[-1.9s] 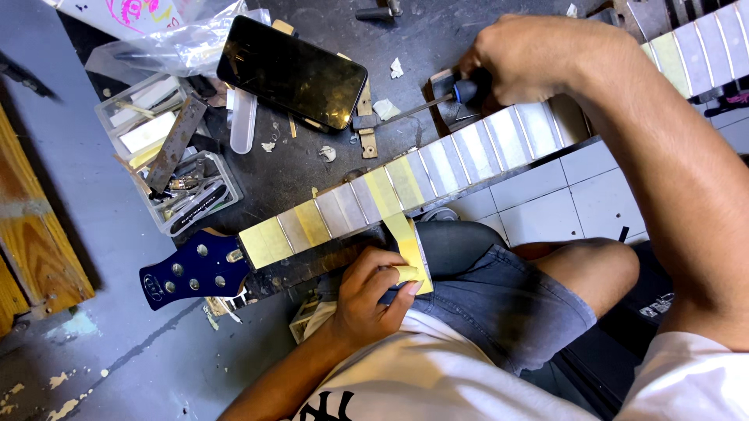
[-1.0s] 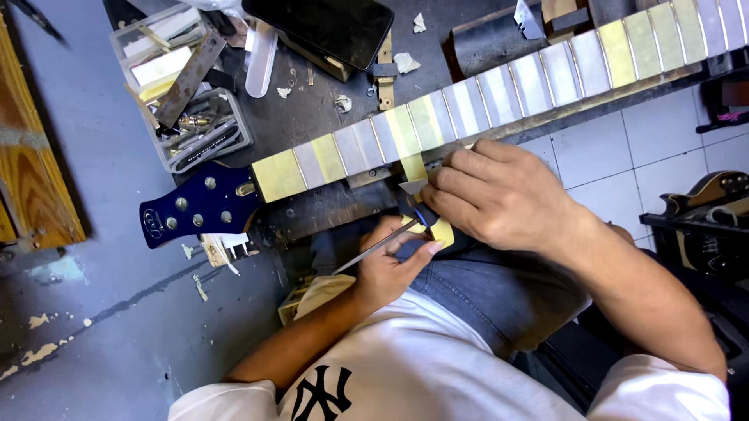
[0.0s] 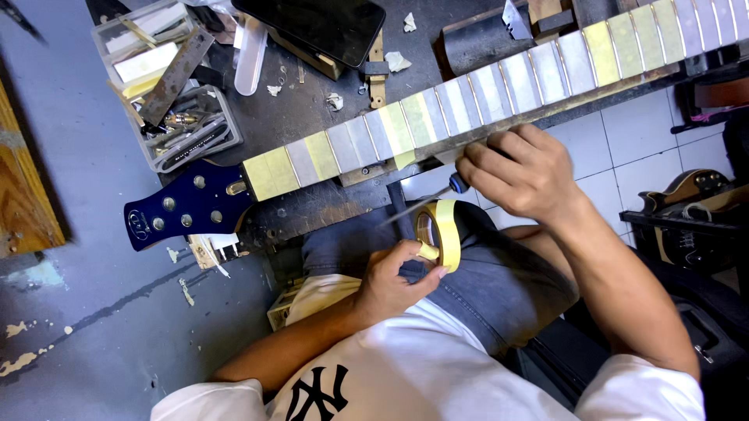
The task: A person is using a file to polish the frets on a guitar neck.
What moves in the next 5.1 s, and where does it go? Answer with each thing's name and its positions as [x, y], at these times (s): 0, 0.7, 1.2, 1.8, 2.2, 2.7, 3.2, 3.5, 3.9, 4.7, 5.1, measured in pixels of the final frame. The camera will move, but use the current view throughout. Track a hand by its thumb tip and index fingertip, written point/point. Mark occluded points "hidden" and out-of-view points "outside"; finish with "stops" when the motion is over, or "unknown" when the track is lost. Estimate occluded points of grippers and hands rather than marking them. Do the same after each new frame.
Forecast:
metal file with blue and black handle: [451, 187] [474, 221] [453, 195] [482, 186] [454, 208] [468, 206] [472, 207] [459, 212] [444, 211] [426, 192] [433, 178]
roll of yellow masking tape: [438, 236] [431, 248] [312, 227] [325, 219] [339, 211] stops
left hand: [442, 268]/[427, 255] [433, 281]/[424, 281] [328, 266]/[335, 260] [387, 167]/[368, 149] [403, 105]/[386, 94] [290, 249]/[270, 211] [347, 279]/[328, 196] [409, 206]/[370, 157] [376, 168]/[381, 158] [358, 159]/[396, 154] [385, 164]/[399, 157]
right hand: [459, 162]/[461, 165] [447, 235]/[451, 239] [434, 205]/[433, 210] [467, 224]/[490, 168] [456, 250]/[476, 200] [470, 244]/[483, 200] [472, 246]/[487, 203] [464, 255]/[477, 206] [441, 256]/[454, 206] [432, 239]/[436, 204] [440, 221]/[446, 181]

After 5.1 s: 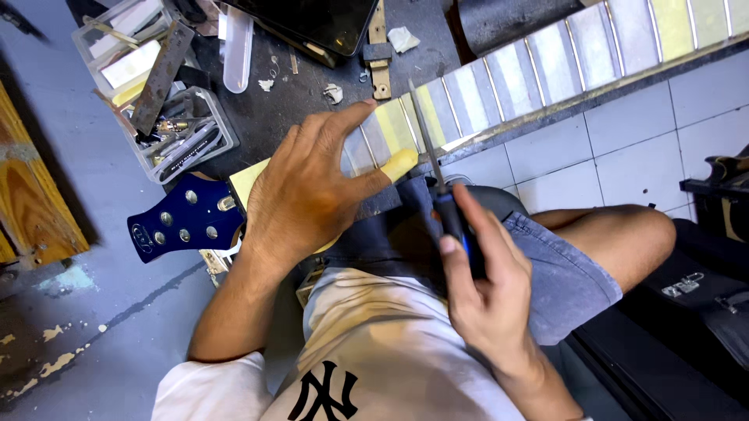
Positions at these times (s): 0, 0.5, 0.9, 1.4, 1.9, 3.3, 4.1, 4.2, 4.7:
metal file with blue and black handle: [441, 187] [419, 154] [419, 152] [427, 167] [446, 219] [448, 225] [446, 226] [432, 192] [421, 156]
left hand: [385, 171]/[400, 164] [350, 170]/[397, 152] [359, 167]/[399, 147] [365, 174]/[389, 157] [381, 186]/[385, 162] [386, 177]/[393, 160] [355, 182]/[397, 149] [360, 180]/[389, 158] [366, 178]/[386, 164]
right hand: [449, 238]/[457, 190] [432, 225]/[433, 175] [431, 222]/[435, 166] [451, 243]/[453, 188] [457, 261]/[460, 211] [458, 269]/[455, 224] [461, 274]/[453, 224] [442, 258]/[439, 197] [436, 238]/[433, 173]

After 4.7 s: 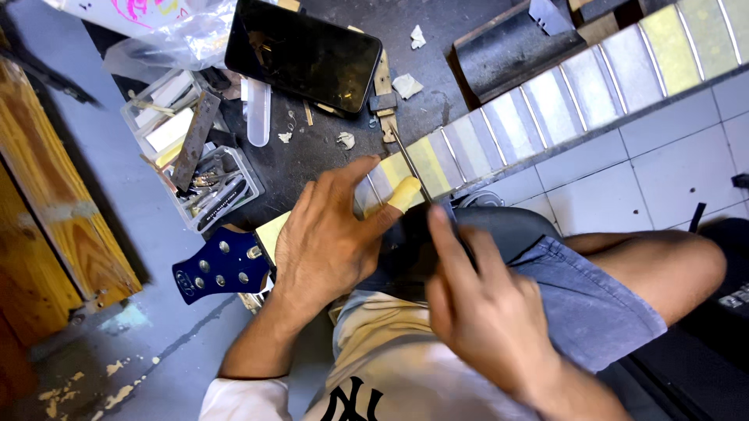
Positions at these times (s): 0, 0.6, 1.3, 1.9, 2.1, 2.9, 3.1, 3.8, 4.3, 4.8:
metal file with blue and black handle: [427, 199] [432, 207] [462, 281] [456, 256] [456, 268] [453, 215] [448, 235] [450, 236] [436, 222] [429, 213]
left hand: [377, 221]/[394, 208] [382, 223]/[390, 209] [392, 219]/[392, 199] [391, 223]/[381, 186] [400, 224]/[389, 200] [401, 225]/[406, 207] [398, 224]/[399, 213] [368, 212]/[397, 219] [363, 228]/[407, 210] [365, 222]/[399, 213]
right hand: [447, 277]/[439, 215] [455, 263]/[452, 209] [480, 320]/[476, 271] [473, 303]/[473, 251] [470, 305]/[469, 260] [475, 273]/[474, 217] [473, 292]/[474, 236] [467, 287]/[475, 241] [449, 282]/[448, 235] [447, 271]/[446, 218]

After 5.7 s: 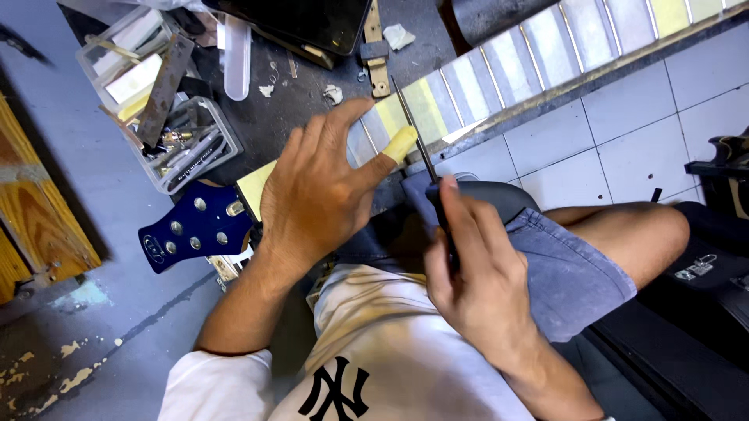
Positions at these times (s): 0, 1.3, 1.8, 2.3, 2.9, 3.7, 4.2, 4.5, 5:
metal file with blue and black handle: [433, 180] [445, 207] [427, 170] [426, 164] [445, 205] [448, 222] [426, 171] [449, 221] [430, 159]
left hand: [354, 161]/[403, 140] [372, 161]/[391, 156] [363, 160]/[395, 150] [368, 153]/[402, 138] [364, 175]/[399, 141] [371, 169]/[396, 154] [372, 168]/[400, 146] [373, 170]/[399, 156] [364, 168]/[406, 139]
right hand: [447, 237]/[449, 185] [455, 262]/[457, 212] [442, 228]/[438, 172] [437, 240]/[434, 177] [456, 253]/[453, 206] [461, 268]/[457, 231] [437, 230]/[437, 180] [453, 265]/[450, 231] [439, 216]/[444, 167]

